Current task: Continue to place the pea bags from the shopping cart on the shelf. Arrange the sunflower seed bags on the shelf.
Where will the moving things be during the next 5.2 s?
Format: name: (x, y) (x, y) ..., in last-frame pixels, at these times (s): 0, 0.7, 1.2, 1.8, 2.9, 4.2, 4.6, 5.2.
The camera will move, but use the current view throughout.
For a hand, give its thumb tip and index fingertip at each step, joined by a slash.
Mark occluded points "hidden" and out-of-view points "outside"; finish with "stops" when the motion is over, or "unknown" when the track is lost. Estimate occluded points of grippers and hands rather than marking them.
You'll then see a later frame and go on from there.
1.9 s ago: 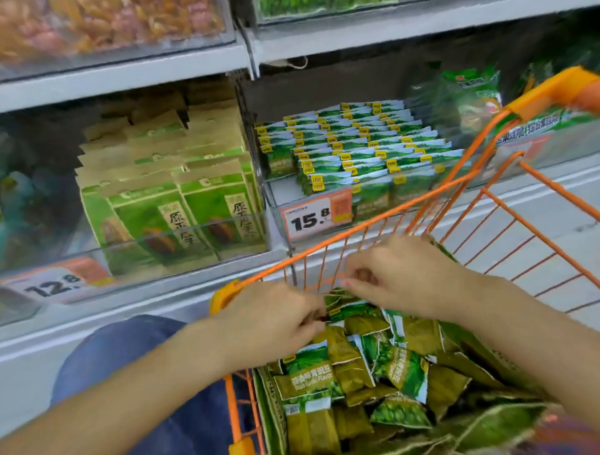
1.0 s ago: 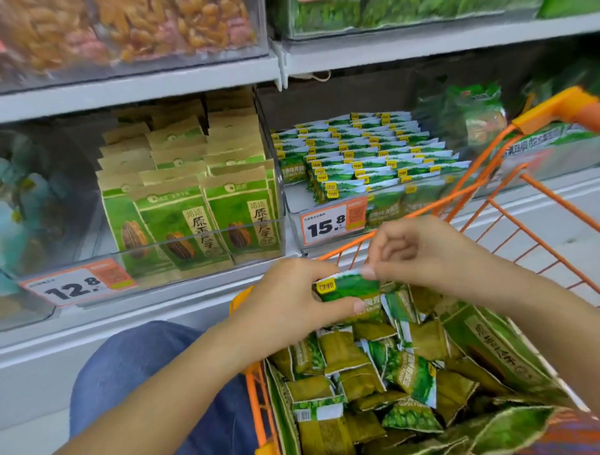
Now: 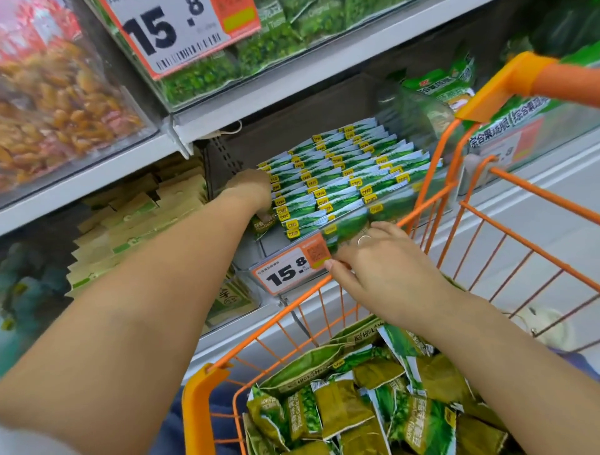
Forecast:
green and tan sunflower seed bag: hidden hidden (512, 385) (325, 330) (106, 314) (62, 319) stops
small green pea bag: outside outside outside outside outside (288, 337) (251, 217) (266, 229)
left hand: (268, 223)/(255, 204) (254, 195)/(256, 191) (348, 336)/(347, 343) (272, 313)/(277, 272) (82, 322)/(59, 313) (274, 328)/(291, 316) (256, 225)/(247, 214) (274, 225)/(261, 206)
right hand: (326, 255)/(335, 264) (324, 256)/(329, 258) (443, 313)/(465, 314) (335, 277)/(363, 280) (173, 333)/(187, 325) (311, 260)/(305, 290) (304, 244)/(311, 225) (321, 250)/(319, 227)

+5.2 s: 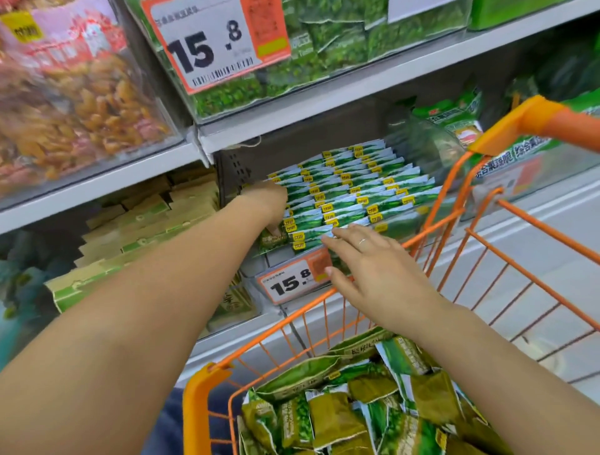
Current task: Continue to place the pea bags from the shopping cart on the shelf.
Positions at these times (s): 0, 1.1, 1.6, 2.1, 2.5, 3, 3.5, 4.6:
small green pea bag: (356, 372) (350, 371) (315, 348) (271, 239) (272, 238) (275, 248) (265, 250) (265, 250)
left hand: (280, 235)/(269, 216) (324, 404)/(322, 356) (329, 354)/(319, 345) (265, 207)/(264, 198) (266, 224)/(264, 218) (275, 230)/(264, 226) (353, 382)/(344, 375) (345, 313)/(335, 354)
right hand: (327, 265)/(325, 241) (359, 355)/(365, 358) (325, 312)/(327, 317) (345, 265)/(347, 259) (345, 265)/(350, 264) (347, 266)/(347, 262) (412, 331)/(432, 327) (333, 316)/(345, 301)

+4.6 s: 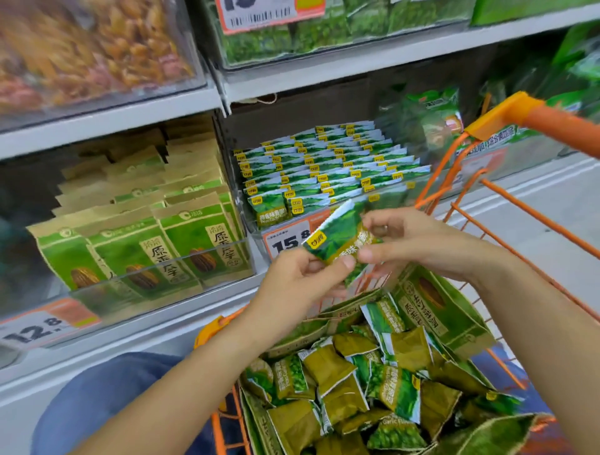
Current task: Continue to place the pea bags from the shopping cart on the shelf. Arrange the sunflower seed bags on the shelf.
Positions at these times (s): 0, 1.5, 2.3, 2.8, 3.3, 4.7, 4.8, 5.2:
small green pea bag: (342, 239) hidden (270, 212) hidden hidden hidden hidden hidden
green and tan sunflower seed bag: (441, 310) (447, 315) (432, 307) (232, 211) outside hidden hidden hidden
left hand: (353, 262)/(345, 294) (346, 191)/(337, 189) (347, 324)/(342, 315) (150, 303)/(220, 272) outside unknown
right hand: (348, 260)/(358, 248) (375, 257)/(399, 271) (407, 266)/(401, 254) (294, 204)/(291, 203) (120, 277)/(102, 277) (156, 236)/(135, 207) (158, 237)/(137, 208) (162, 237)/(141, 208)

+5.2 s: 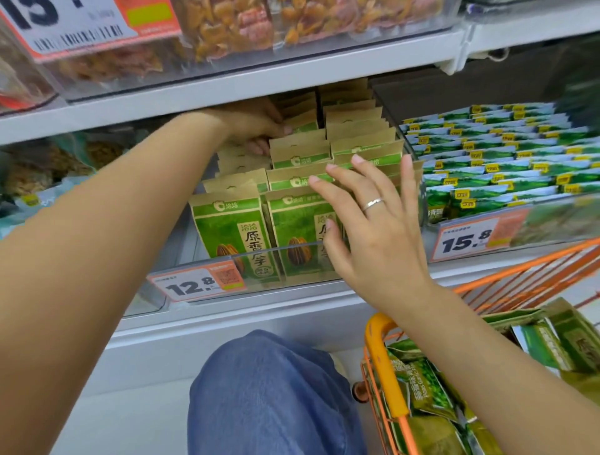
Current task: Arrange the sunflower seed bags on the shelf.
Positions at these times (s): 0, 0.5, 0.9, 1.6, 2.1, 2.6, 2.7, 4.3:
green and tan sunflower seed bag: (234, 236) (234, 236) (234, 236) (234, 236) (243, 228) (248, 217) (247, 209) (241, 232)
left hand: (292, 132)/(289, 136) (299, 129)/(296, 124) (297, 127)/(271, 99) (219, 182)/(209, 163) (259, 268)/(269, 247) (261, 245)/(232, 183) (259, 241)/(258, 196) (194, 153)/(209, 155)
right hand: (337, 213)/(320, 177) (339, 217)/(318, 179) (340, 219)/(320, 180) (342, 221)/(319, 182) (343, 220)/(320, 182) (345, 221)/(321, 183) (345, 222)/(322, 183) (355, 220)/(326, 184)

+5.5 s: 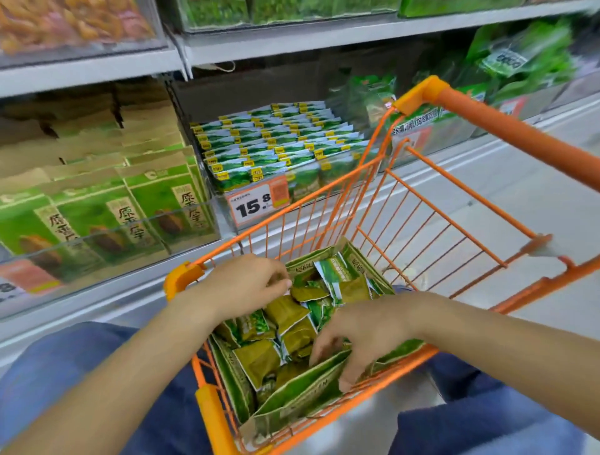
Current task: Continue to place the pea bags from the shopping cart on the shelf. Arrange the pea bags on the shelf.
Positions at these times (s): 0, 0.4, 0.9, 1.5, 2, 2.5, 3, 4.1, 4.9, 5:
green and tan sunflower seed bag: (298, 399) (259, 277) outside outside (21, 231) stops
small green pea bag: hidden hidden hidden hidden hidden hidden (316, 263) (342, 238) (292, 158) (291, 159)
left hand: (293, 279)/(290, 283) (208, 206)/(246, 217) outside outside outside outside/(46, 165) (175, 167)/(194, 171) (325, 231)/(305, 237) (285, 143)/(279, 169) (290, 153)/(271, 169)
right hand: (336, 385)/(313, 365) (283, 249)/(297, 259) (47, 203)/(96, 229) (102, 204)/(74, 207) (124, 253)/(116, 256) (123, 246)/(121, 249) (282, 190)/(277, 194) (331, 138)/(324, 169) (302, 164)/(297, 155) (302, 163)/(297, 156)

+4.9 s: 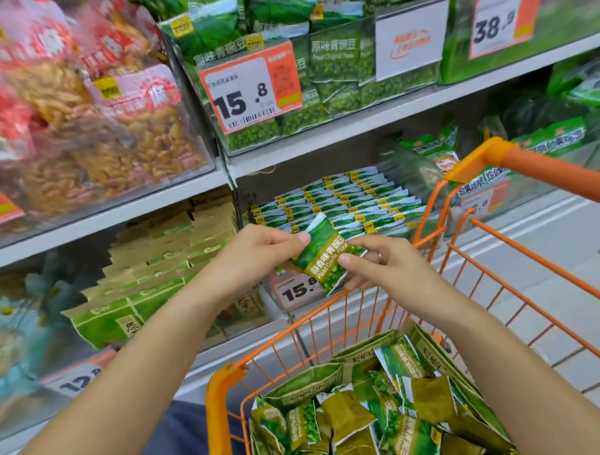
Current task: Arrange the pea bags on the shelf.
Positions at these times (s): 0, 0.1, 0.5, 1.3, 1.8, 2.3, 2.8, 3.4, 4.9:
small green pea bag: (324, 253) (324, 254) (283, 248) (294, 259) (288, 262) (280, 265) (280, 265) hidden hidden
small green pea bag: (428, 397) (428, 397) (428, 397) (428, 397) (428, 397) (433, 403) (363, 335) (310, 281) (281, 265)
left hand: (316, 240)/(314, 264) (322, 248)/(307, 261) (279, 236)/(276, 228) (281, 252)/(282, 250) (331, 274)/(327, 277) (344, 375)/(337, 371) (377, 389)/(348, 275) (314, 282)/(308, 269) (350, 361)/(351, 361)
right hand: (337, 257)/(336, 241) (337, 255)/(335, 243) (353, 252)/(347, 246) (346, 259)/(342, 258) (380, 312)/(402, 325) (417, 398)/(427, 381) (347, 308)/(333, 283) (313, 305)/(321, 301) (408, 376)/(400, 348)

